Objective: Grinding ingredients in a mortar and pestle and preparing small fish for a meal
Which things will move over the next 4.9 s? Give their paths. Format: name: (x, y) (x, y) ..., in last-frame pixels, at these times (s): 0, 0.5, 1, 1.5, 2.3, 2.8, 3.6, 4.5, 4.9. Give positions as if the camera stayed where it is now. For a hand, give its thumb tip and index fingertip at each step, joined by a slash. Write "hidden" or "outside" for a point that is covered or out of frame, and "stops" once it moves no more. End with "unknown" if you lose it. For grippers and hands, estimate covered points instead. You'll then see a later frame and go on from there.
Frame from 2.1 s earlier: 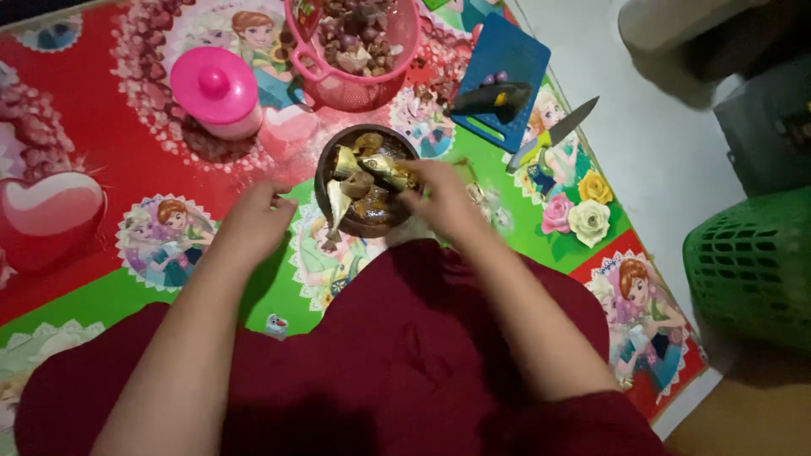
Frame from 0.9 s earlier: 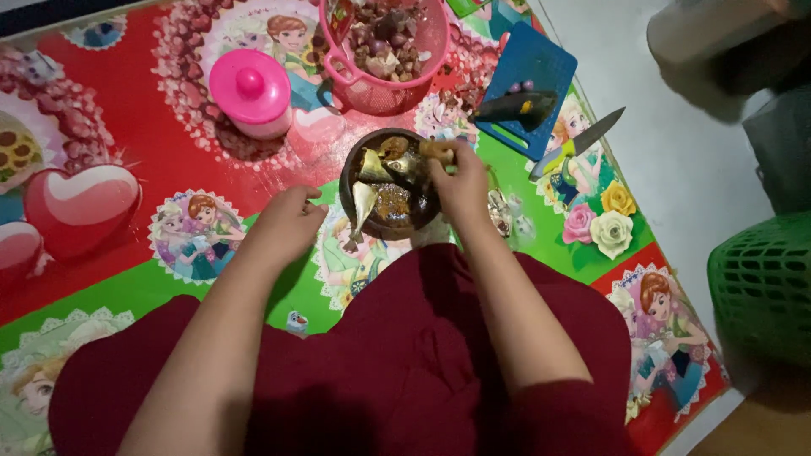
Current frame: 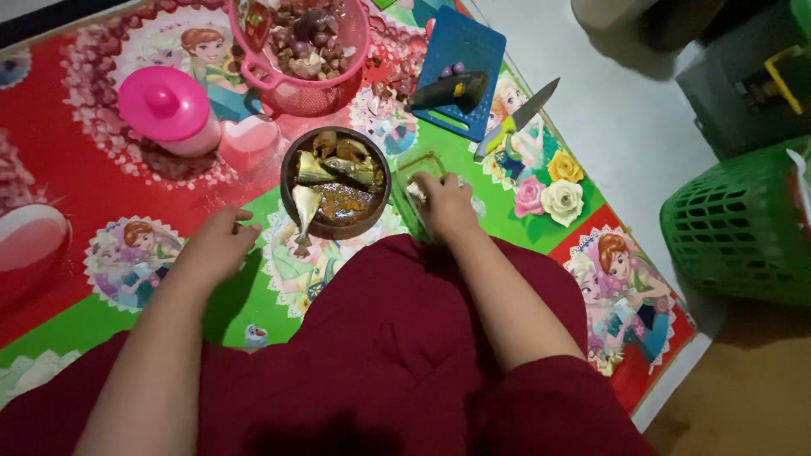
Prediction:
dark fish head piece: (348, 170) (348, 170) (348, 170) (348, 170) (348, 170) (348, 170) (348, 170) (301, 180) (323, 151)
pale fish chunk: hidden (438, 194) (390, 196) (337, 199) (315, 192) (313, 194) (305, 192) hidden hidden
right hand: (423, 204)/(419, 175) (441, 181)/(443, 170) (413, 179)/(412, 172) (348, 192)/(352, 184) (319, 225)/(315, 194) (332, 235)/(332, 226) (305, 215)/(302, 189) (312, 181)/(320, 144) (331, 192)/(323, 178)

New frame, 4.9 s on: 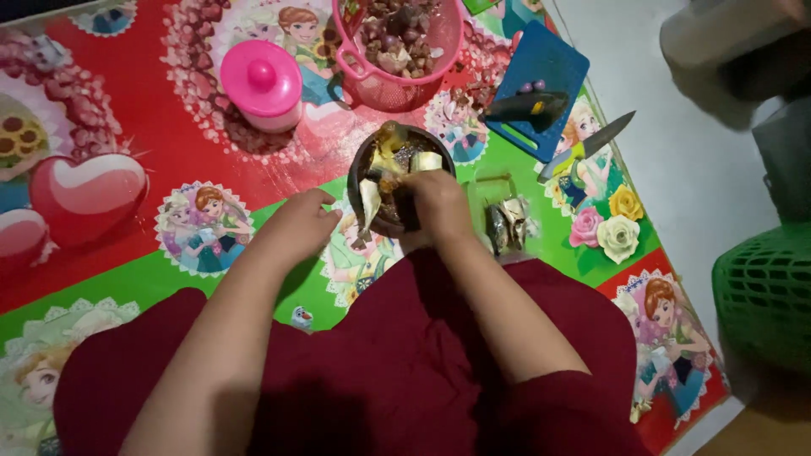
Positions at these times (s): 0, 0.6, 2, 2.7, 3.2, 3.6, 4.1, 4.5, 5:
right hand: (410, 191)/(404, 176) (394, 190)/(399, 172) (403, 213)/(392, 189) (402, 204)/(392, 173) (397, 203)/(392, 178) (378, 194)/(364, 161) (410, 172)/(404, 151) (409, 167)/(402, 148) (368, 174)/(370, 156)

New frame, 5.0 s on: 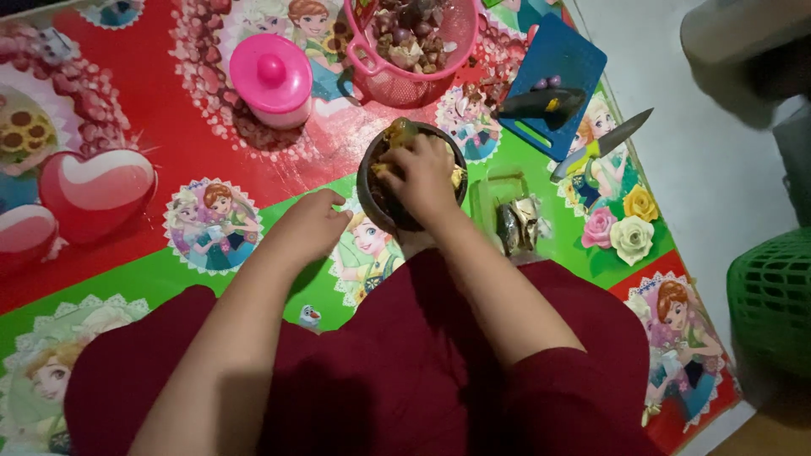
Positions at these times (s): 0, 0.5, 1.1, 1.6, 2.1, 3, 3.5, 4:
silver fish body chunk: hidden hidden hidden hidden (519, 200) (489, 175) hidden hidden
left hand: (349, 215)/(339, 201) (350, 214)/(340, 201) (348, 213)/(335, 201) (342, 219)/(329, 208) (338, 217)/(326, 202) (324, 209)/(289, 200) (327, 208)/(294, 196) (328, 208)/(294, 195)
right hand: (383, 176)/(386, 157) (382, 179)/(382, 161) (486, 193)/(488, 176) (516, 219)/(526, 193) (524, 194)/(526, 184) (508, 169)/(508, 161) (402, 140)/(405, 118) (405, 156)/(406, 141)

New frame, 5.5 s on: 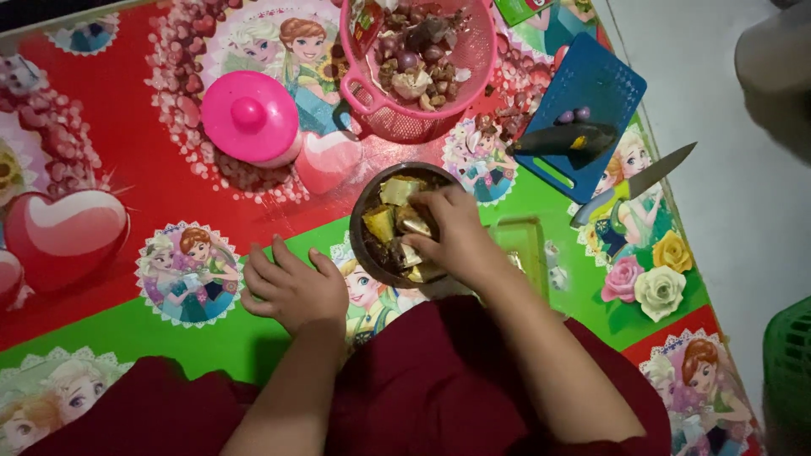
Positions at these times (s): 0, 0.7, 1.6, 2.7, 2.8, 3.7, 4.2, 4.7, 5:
silver fish tail piece: (440, 266) (440, 266) (440, 266) (440, 266) (440, 266) (440, 266) (440, 266) (430, 269) (424, 271)
yellowish fish tail piece: (379, 224) (373, 220) (407, 196) (530, 244) stops
silver fish body chunk: (408, 253) (408, 253) (408, 253) (408, 253) (408, 253) (408, 253) (408, 253) (409, 241) (409, 236)
silver fish head: (413, 223) hidden hidden (440, 210) stops
left hand: (312, 253)/(274, 240) (314, 252)/(274, 239) (317, 257)/(279, 244) (319, 261)/(289, 245) stops
right hand: (408, 244)/(416, 195) (376, 227)/(375, 208) (424, 208)/(422, 184) (548, 253)/(549, 239) (543, 252)/(544, 243) (532, 280)/(536, 265) (457, 287)/(456, 251) (434, 268)/(423, 234) (438, 245)/(445, 234)

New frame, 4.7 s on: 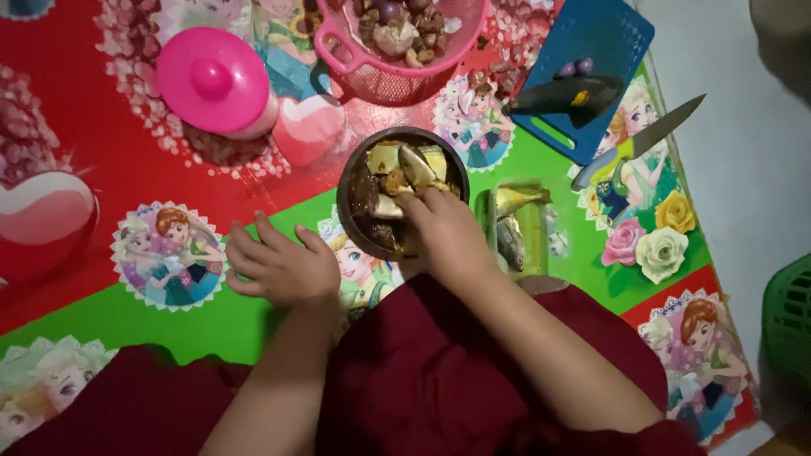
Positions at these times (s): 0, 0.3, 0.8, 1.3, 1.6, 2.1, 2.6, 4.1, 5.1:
dark fish head piece: (433, 161) (433, 161) (433, 161) (433, 161) (433, 161) (432, 160) (431, 159) (535, 198) (534, 193)
silver fish head: (417, 168) (417, 168) (417, 168) (417, 168) (417, 168) (406, 167) (409, 188) stops
right hand: (413, 234)/(399, 198) (416, 210)/(423, 197) (417, 258)/(401, 232) (415, 228)/(419, 214) (419, 261)/(400, 224) (416, 186)/(423, 160) (426, 173)/(443, 157) (540, 210)/(542, 190) (516, 251)/(525, 240)

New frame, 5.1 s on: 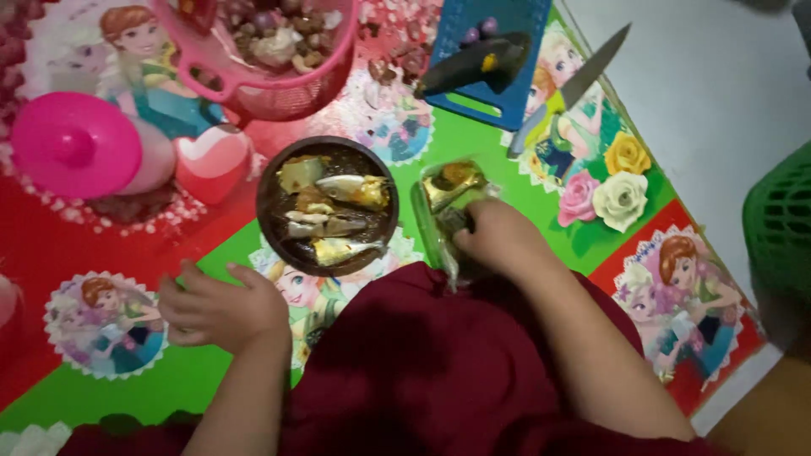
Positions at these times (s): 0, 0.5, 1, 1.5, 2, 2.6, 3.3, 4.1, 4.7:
silver fish head: (351, 189) (351, 189) (353, 171) (351, 191) (348, 197) (342, 196) (367, 202) (347, 187) (448, 187)
right hand: (461, 236)/(471, 222) (353, 211)/(345, 172) (363, 197)/(365, 182) (348, 200)/(356, 178) (356, 221)/(343, 187) (347, 209)/(338, 183) (368, 217)/(357, 190) (353, 217)/(335, 201) (467, 188)/(451, 171)

